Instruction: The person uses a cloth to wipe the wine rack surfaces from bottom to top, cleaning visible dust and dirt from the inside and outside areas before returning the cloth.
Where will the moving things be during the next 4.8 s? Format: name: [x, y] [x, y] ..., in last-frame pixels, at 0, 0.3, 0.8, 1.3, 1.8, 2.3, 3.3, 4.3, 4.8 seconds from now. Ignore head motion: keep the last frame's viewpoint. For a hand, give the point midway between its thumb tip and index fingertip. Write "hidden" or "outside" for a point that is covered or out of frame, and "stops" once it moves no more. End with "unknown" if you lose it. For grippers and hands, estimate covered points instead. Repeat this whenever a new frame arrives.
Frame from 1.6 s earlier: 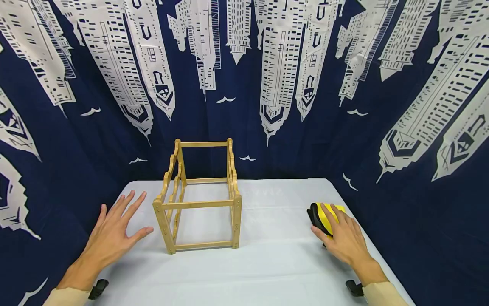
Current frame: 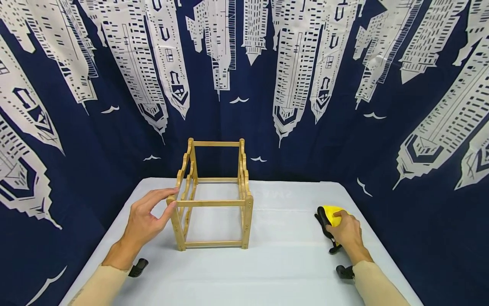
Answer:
yellow cloth with black trim: [331, 222] [325, 221] [311, 222] [297, 221] [283, 226] [270, 229] [219, 242] [199, 241] [195, 247]
right hand: [338, 220] [333, 219] [319, 215] [304, 221] [292, 226] [280, 229] [225, 240] [199, 231] [196, 242]

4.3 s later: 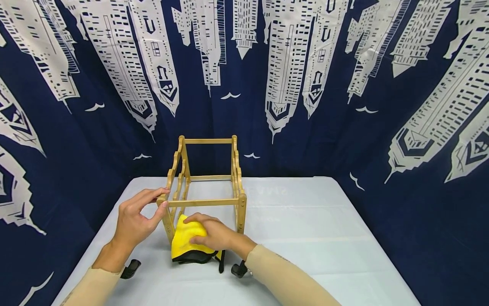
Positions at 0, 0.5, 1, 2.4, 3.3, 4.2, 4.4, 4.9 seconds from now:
wooden wine rack: [206, 192] [207, 192] [206, 192] [210, 193] [234, 192] [241, 191] stops
yellow cloth with black trim: [192, 241] [188, 248] [184, 247] [186, 247] [215, 234] [218, 235] [221, 244] [239, 245]
left hand: [172, 197] [172, 196] [172, 198] [179, 204] [212, 203] [219, 200] stops
right hand: [191, 231] [189, 242] [187, 241] [193, 242] [221, 230] [222, 229] [225, 240] [244, 240]

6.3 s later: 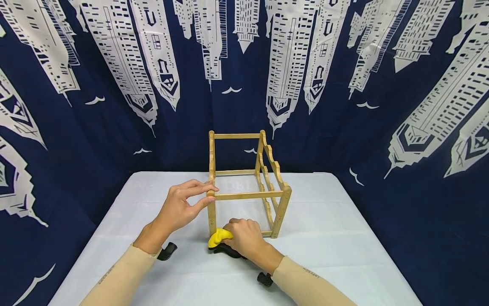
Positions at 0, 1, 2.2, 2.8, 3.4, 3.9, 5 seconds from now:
yellow cloth with black trim: [222, 241] [230, 226] [243, 204] [271, 201] [241, 205] [224, 204] [277, 203]
right hand: [228, 236] [236, 221] [249, 198] [277, 196] [247, 200] [230, 200] [282, 195]

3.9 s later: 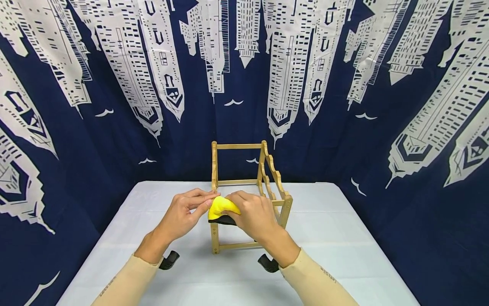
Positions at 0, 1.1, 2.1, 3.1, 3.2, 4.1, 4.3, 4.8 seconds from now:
wooden wine rack: [245, 195] [244, 195] [244, 195] [233, 193] [231, 193] stops
yellow cloth with black trim: [223, 210] [274, 210] [305, 220] [288, 228] [284, 229] [257, 230] [252, 229] [242, 227]
left hand: [220, 199] [229, 201] [290, 201] [268, 203] [264, 205] [242, 205] stops
right hand: [229, 206] [280, 202] [314, 210] [295, 219] [292, 219] [262, 222] [261, 220] [249, 217]

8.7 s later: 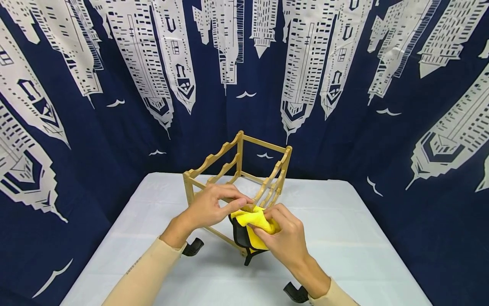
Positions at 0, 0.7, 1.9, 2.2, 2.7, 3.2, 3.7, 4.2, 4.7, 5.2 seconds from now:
wooden wine rack: [239, 188] [239, 189] [248, 191] [253, 192] [256, 192] stops
yellow cloth with black trim: [251, 229] [283, 223] [306, 223] [304, 223] [296, 226] [267, 234] [226, 240] [214, 238] [214, 243] [216, 243]
left hand: [254, 202] [261, 206] [231, 203] [220, 199] [217, 195] [217, 192] stops
right hand: [262, 224] [294, 220] [316, 218] [315, 220] [306, 222] [275, 229] [232, 236] [220, 232] [216, 233] [220, 235]

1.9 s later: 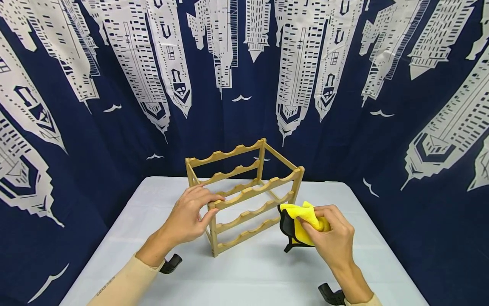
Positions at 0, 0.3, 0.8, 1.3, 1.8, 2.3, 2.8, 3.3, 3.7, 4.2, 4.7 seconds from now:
yellow cloth with black trim: [300, 224] [298, 224] [290, 227] [262, 235] [221, 242] [209, 241] [210, 245] [212, 246] [222, 247] [235, 247] [257, 250]
left hand: [225, 205] [215, 201] [212, 197] [212, 194] stops
right hand: [311, 219] [309, 221] [300, 223] [270, 230] [227, 238] [216, 234] [212, 235] [216, 237] [227, 240] [241, 235] [263, 236]

